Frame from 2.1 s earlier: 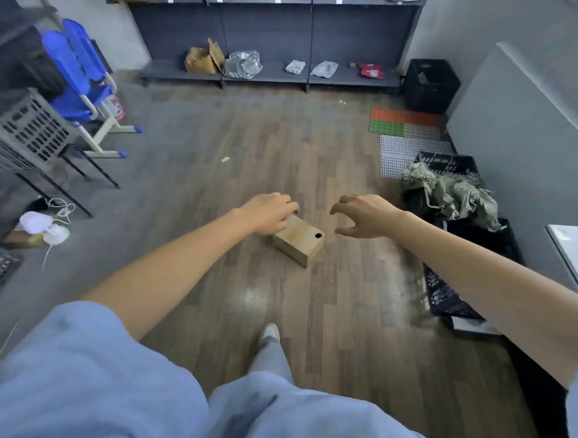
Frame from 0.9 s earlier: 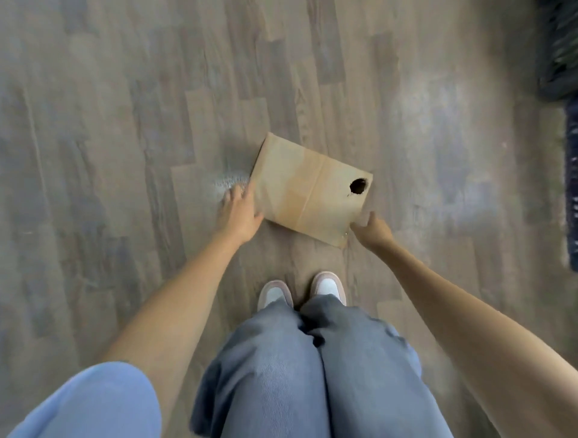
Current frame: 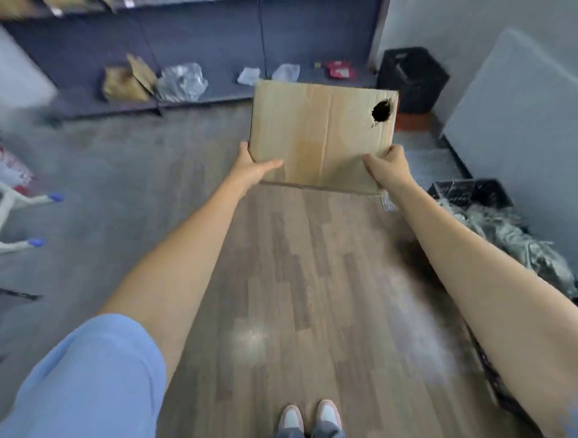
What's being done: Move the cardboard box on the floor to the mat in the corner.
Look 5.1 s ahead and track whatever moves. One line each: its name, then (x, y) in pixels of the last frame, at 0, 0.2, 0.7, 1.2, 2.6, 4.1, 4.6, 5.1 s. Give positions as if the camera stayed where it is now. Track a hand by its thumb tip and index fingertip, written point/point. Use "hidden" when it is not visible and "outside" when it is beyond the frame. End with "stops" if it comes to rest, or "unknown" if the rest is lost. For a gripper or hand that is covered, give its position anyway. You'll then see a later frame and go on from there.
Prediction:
cardboard box with a hole: (322, 136) outside hidden outside outside (431, 163) (467, 163) (487, 94)
left hand: (283, 160)/(249, 145) outside unknown
right hand: (363, 153)/(378, 149) outside unknown

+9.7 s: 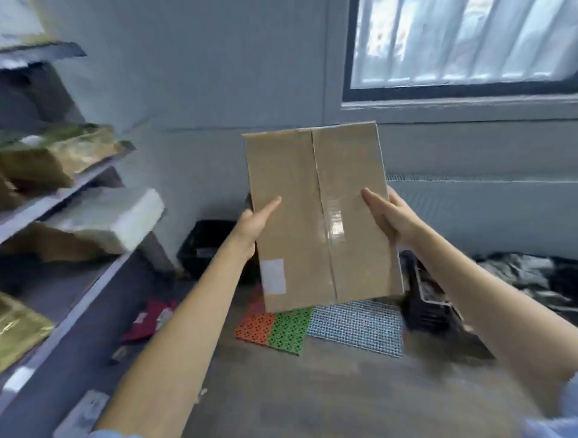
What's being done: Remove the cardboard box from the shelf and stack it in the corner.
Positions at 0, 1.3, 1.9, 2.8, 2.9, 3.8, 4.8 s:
cardboard box with small white sticker: (323, 217) (384, 319) (389, 315) (394, 321) stops
left hand: (282, 199)/(275, 200) (364, 300)/(361, 302) (376, 313)/(373, 312) (325, 235)/(324, 235) (317, 220)/(315, 220) outside outside
right hand: (361, 189)/(360, 192) (405, 303)/(409, 305) (399, 321)/(403, 322) (365, 224)/(359, 226) (352, 211)/(345, 213) outside outside

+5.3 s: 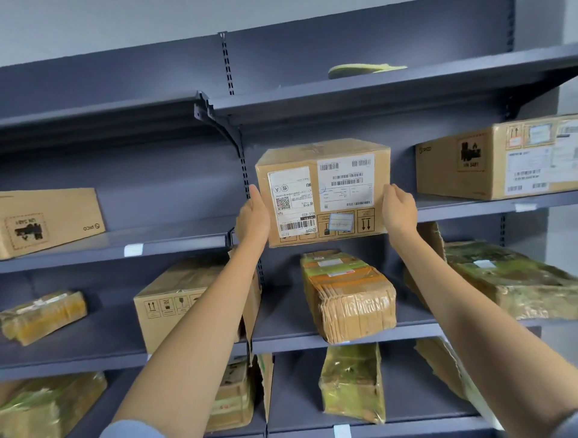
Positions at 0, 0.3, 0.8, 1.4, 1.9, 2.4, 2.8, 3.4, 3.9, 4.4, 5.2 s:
cardboard box with shipping labels: (323, 192) (327, 216) (328, 233) (370, 293) outside hidden hidden hidden hidden hidden hidden
left hand: (248, 184)/(267, 206) (232, 230)/(258, 246) (277, 249)/(278, 256) (329, 289)/(301, 266) outside unknown
right hand: (392, 186)/(378, 200) (426, 238)/(409, 244) (390, 249)/(390, 246) (416, 295)/(436, 269) outside unknown

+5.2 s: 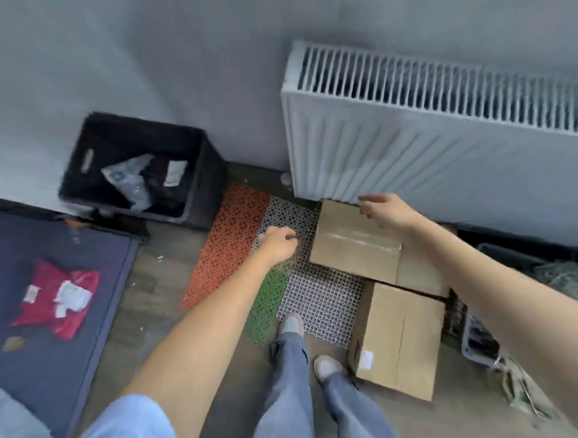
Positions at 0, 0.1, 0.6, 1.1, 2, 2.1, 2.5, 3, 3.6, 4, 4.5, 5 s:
cardboard box with red and blue stickers: hidden hidden hidden hidden hidden hidden hidden hidden hidden hidden (267, 381) (316, 324)
left hand: (294, 237)/(296, 233) (248, 222)/(251, 217) unknown
right hand: (361, 204)/(357, 196) (341, 171)/(332, 163) unknown

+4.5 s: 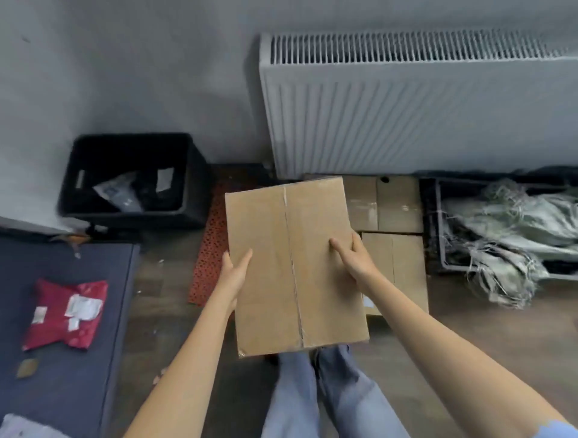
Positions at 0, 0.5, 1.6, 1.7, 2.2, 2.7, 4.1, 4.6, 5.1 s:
cardboard box with red and blue stickers: (294, 266) (322, 278) (350, 338) (350, 338) hidden hidden hidden hidden hidden
left hand: (252, 246)/(225, 247) (298, 270)/(293, 264) (123, 356)/(93, 325) outside unknown
right hand: (332, 237)/(342, 226) (347, 273)/(350, 269) (118, 255)/(102, 247) outside unknown

